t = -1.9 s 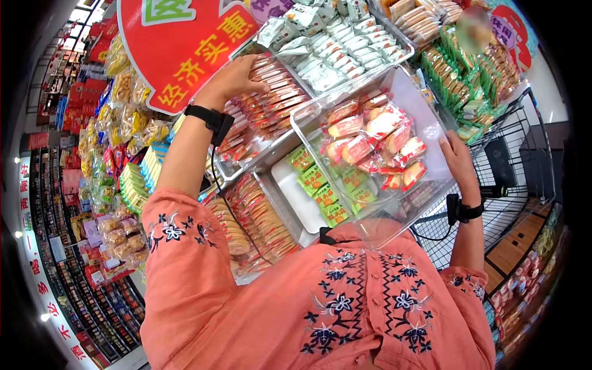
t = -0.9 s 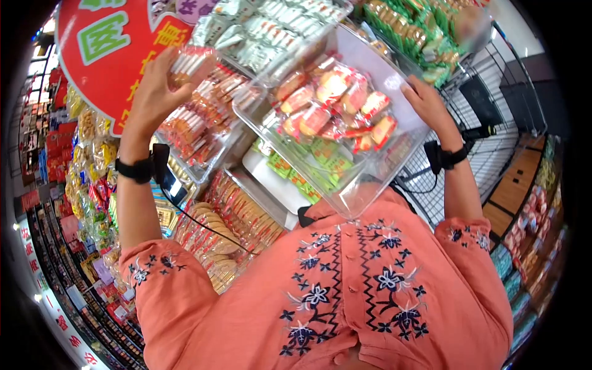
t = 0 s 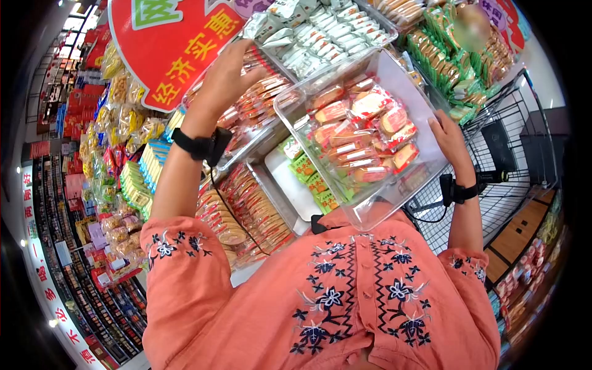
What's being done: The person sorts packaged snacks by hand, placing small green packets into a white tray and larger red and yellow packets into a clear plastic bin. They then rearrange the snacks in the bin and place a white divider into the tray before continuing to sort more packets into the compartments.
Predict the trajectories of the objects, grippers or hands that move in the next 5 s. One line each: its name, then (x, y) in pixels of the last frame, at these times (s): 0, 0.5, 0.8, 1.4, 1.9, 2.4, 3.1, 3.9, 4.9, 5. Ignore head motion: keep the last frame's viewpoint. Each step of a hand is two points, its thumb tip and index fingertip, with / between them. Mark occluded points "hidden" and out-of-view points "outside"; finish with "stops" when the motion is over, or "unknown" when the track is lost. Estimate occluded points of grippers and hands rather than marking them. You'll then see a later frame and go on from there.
bunch of red and yellow snack packets: (268, 88) (269, 87) (271, 86) (267, 81) (357, 125) (356, 141) (359, 143) stops
left hand: (264, 71)/(251, 41) (269, 103)/(264, 70) (284, 105)/(274, 69) (272, 98)/(261, 66) (346, 146)/(345, 92) (292, 82)/(279, 47) (229, 79)/(216, 53) (226, 76)/(224, 49) stops

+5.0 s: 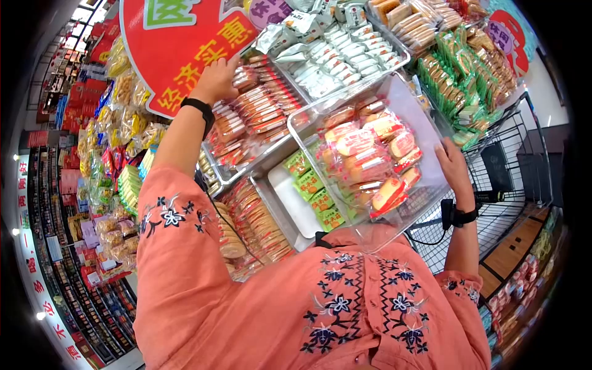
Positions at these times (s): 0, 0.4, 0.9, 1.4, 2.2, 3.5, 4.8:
bunch of red and yellow snack packets: (240, 77) (229, 57) (377, 140) (364, 137) stops
bunch of red and yellow snack packets: hidden hidden (214, 113) (214, 113) (214, 113) (218, 113) (306, 127)
left hand: (234, 89)/(238, 56) (224, 73)/(210, 34) (369, 166)/(386, 107) (260, 114)/(246, 75) (271, 125)/(263, 89) (221, 123)/(212, 91) (265, 131)/(268, 58)

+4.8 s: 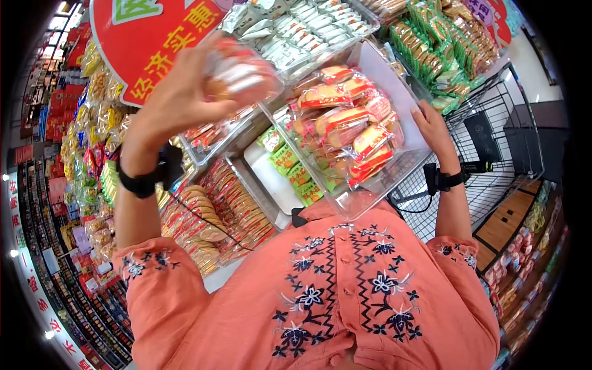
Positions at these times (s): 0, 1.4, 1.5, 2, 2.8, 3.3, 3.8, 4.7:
bunch of red and yellow snack packets: (239, 74) (360, 125) (362, 126) (360, 125) (361, 126) (360, 126) (365, 126) (367, 131)
red and yellow snack packet: hidden (190, 65) (201, 58) (215, 64) hidden hidden hidden hidden
bunch of red and yellow snack packets: hidden hidden hidden (222, 76) (222, 76) (220, 73) (220, 72) (271, 75)
left hand: (224, 100)/(221, 30) (189, 77)/(181, 71) (199, 67)/(192, 58) (217, 91)/(208, 62) (219, 90)/(209, 58) (216, 89)/(217, 59) (215, 86)/(220, 54) (268, 110)/(259, 36)

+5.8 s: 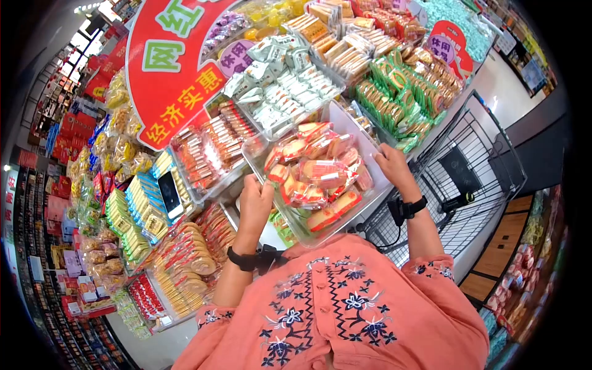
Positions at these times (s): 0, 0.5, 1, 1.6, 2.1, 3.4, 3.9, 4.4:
clear plastic bin: (319, 171) (332, 166) (314, 102) (312, 92) (309, 91) (310, 87) (308, 92) (309, 93)
bunch of red and yellow snack packets: (324, 173) (338, 173) (309, 100) (306, 85) (307, 86) hidden hidden hidden
left hand: (268, 181)/(262, 179) (268, 185)/(266, 182) (246, 114)/(245, 122) (253, 93)/(250, 103) (264, 146)/(259, 140) (229, 124)/(218, 111) (241, 108)/(238, 93) (242, 100)/(238, 97)
right hand: (375, 154)/(377, 152) (408, 150)/(417, 156) (373, 76)/(381, 78) (360, 64)/(369, 68) (371, 62)/(366, 65) (347, 95)/(351, 90) (350, 95)/(352, 92) (355, 98)/(356, 97)

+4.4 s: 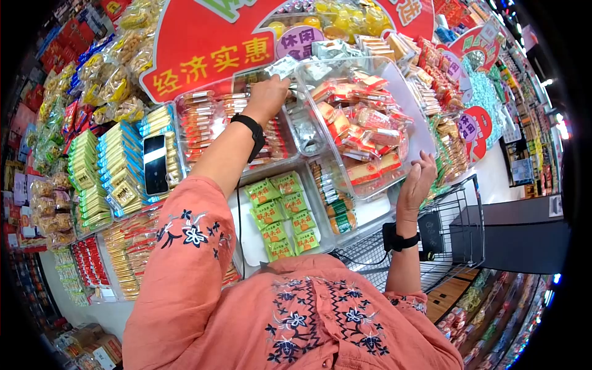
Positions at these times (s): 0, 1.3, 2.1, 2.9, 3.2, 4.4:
clear plastic bin: (364, 125) (357, 113) (358, 106) stops
bunch of red and yellow snack packets: hidden hidden (239, 153) (237, 142) (237, 142) (387, 70)
left hand: (288, 93)/(285, 87) (291, 87)/(279, 80) (224, 157)/(216, 150) (216, 195)/(211, 186) (218, 195)/(212, 187) (231, 204)/(226, 195)
right hand: (417, 166)/(414, 161) (413, 141)/(410, 138) (250, 160)/(252, 137) (240, 158)/(236, 133) (239, 156)/(238, 134) (373, 85)/(398, 45)

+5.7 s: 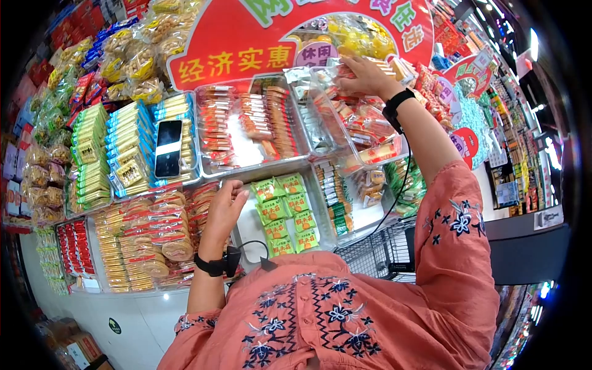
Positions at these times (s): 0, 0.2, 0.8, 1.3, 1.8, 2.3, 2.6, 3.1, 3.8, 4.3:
bunch of red and yellow snack packets: (216, 141) (216, 141) (216, 141) (216, 141) (211, 138) (212, 131) (213, 128) (225, 135) (281, 118) (416, 93)
left hand: (247, 192)/(242, 186) (247, 194)/(241, 186) (237, 180)/(231, 171) (242, 199)/(235, 190) (242, 194)/(236, 187) (241, 192)/(236, 185) (240, 193)/(234, 187) (244, 196)/(238, 188) (246, 198)/(242, 191) (251, 200)/(247, 193)
right hand: (340, 81)/(342, 59) (339, 76)/(342, 53) (241, 157)/(238, 131) (224, 163)/(216, 130) (214, 150)/(203, 119) (217, 151)/(207, 127) (217, 149)/(205, 124) (231, 148)/(225, 125) (267, 125)/(270, 102) (412, 107)/(416, 96)

